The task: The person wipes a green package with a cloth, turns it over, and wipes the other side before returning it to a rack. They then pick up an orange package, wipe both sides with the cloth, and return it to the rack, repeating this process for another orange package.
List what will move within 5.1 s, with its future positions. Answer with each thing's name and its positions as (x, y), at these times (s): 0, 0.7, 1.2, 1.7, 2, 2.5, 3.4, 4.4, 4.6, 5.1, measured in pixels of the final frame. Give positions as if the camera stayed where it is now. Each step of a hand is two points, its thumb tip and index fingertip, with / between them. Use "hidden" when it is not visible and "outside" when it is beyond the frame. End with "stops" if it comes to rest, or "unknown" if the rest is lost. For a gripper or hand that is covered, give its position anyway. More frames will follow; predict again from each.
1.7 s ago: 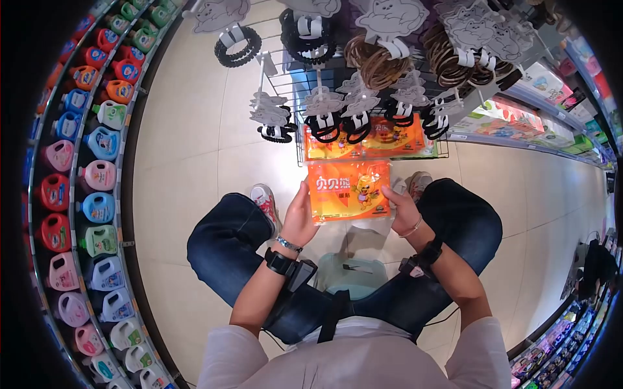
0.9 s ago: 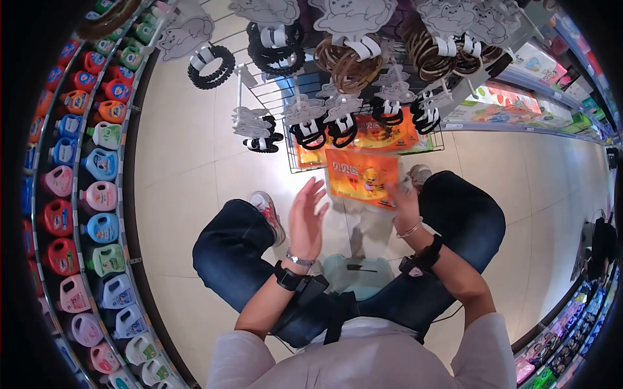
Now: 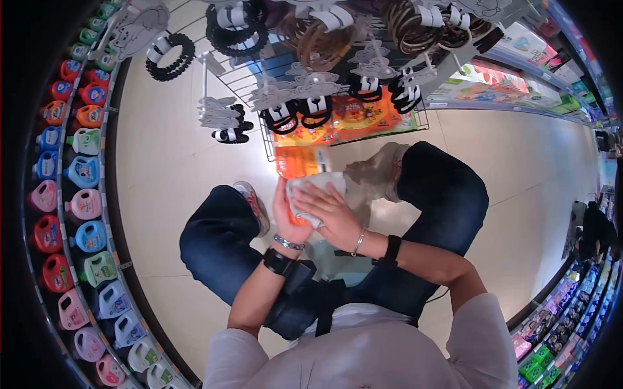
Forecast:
white cloth: (319, 193) (368, 173) hidden hidden hidden hidden (338, 217) (361, 152) (349, 153) (312, 183)
orange package: (304, 175) (322, 155) (369, 117) stops
orange package: hidden hidden hidden hidden (298, 137) (300, 135) (326, 209) (308, 176) (317, 188) (314, 162)
left hand: (283, 180)/(306, 169) (278, 186)/(285, 171) (280, 195)/(284, 176) (286, 195)/(290, 176) (280, 195)/(284, 174) (272, 192)/(276, 172) (314, 212)/(316, 189) (279, 169)/(305, 162) (291, 179)/(315, 168) (267, 169)/(302, 162)
right hand: (315, 218)/(301, 203) (355, 159)/(356, 159) (396, 106)/(405, 104) (352, 128)/(352, 115) (315, 141)/(301, 115) (303, 124)/(303, 116) (340, 224)/(323, 196) (378, 140)/(370, 137) (359, 147)/(349, 145) (316, 207)/(289, 187)

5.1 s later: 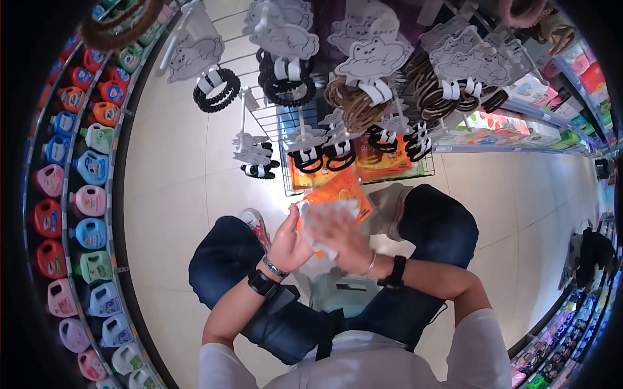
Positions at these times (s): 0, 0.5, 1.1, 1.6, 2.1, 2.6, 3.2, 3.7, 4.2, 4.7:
white cloth: (329, 222) (337, 249) (316, 225) (323, 262) (367, 222) hidden hidden hidden hidden (325, 192)
orange package: (336, 204) (318, 216) (287, 217) (313, 228) (348, 192) (387, 160) (391, 160) stops
left hand: (290, 205)/(322, 202) (286, 213)/(303, 210) (304, 213)/(319, 202) (312, 212)/(298, 185) (320, 221)/(308, 199) (317, 231)/(303, 201) (319, 241)/(304, 206) (333, 246)/(331, 219) (328, 236)/(327, 209) (298, 209)/(303, 202)
right hand: (330, 243)/(309, 224) (345, 215)/(331, 217) (324, 250)/(300, 234) (324, 238)/(312, 230) (359, 192)/(358, 182) (420, 151)/(431, 146) (426, 153)/(435, 149) (320, 177)/(331, 163) (318, 180)/(315, 155) (332, 189)/(323, 174)

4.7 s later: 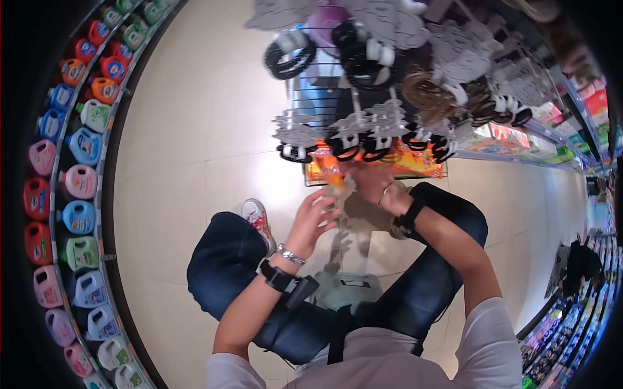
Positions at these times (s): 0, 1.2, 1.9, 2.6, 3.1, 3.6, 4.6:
white cloth: (348, 185) (351, 223) (404, 203) (342, 234) (365, 188) (339, 256) (378, 227)
orange package: (331, 167) (360, 195) (364, 207) (364, 192) (360, 233) (347, 216) (330, 221)
left hand: (325, 200)/(328, 194) (326, 200)/(344, 198) (323, 203)/(325, 196) (321, 200)/(353, 194) (338, 210)/(363, 206) (317, 200)/(346, 197) (303, 205)/(329, 198)
right hand: (355, 183)/(347, 166) (344, 241)/(338, 208) (390, 192)/(389, 181) (350, 245)/(334, 224) (367, 205)/(365, 179) (347, 261)/(332, 242) (381, 223)/(372, 206)

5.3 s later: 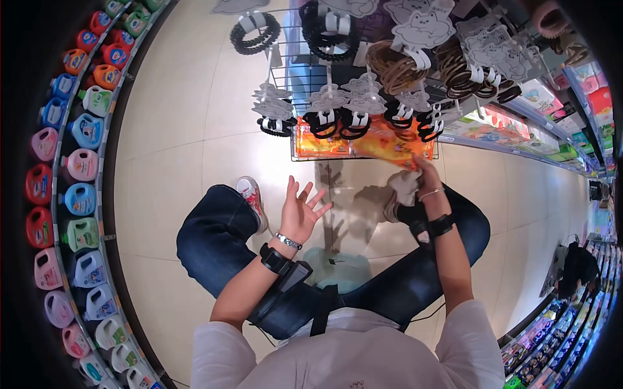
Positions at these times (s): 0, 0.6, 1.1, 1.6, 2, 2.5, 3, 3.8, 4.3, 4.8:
white cloth: (405, 186) hidden hidden hidden hidden (363, 205) (336, 207) (352, 174) (347, 174) (384, 173)
orange package: hidden (323, 143) (323, 143) (320, 143) (320, 144) (322, 191) (350, 205) (336, 197) (337, 183) (348, 192)
left hand: (296, 180)/(300, 178) (298, 185)/(293, 173) (314, 186)/(309, 174) (304, 175)/(305, 165) (290, 171)/(292, 167) (297, 180)/(311, 168) (319, 191)/(337, 183) (314, 181)/(331, 171) (317, 176)/(339, 172) (305, 175)/(319, 165)
right hand: (413, 156)/(407, 156) (433, 143)/(446, 147) (347, 148)/(348, 139) (324, 128)/(329, 125) (348, 149)/(342, 141) (363, 188)/(358, 170) (333, 219)/(342, 182) (348, 190)/(349, 168) (335, 189)/(340, 162) (370, 171)/(371, 170)

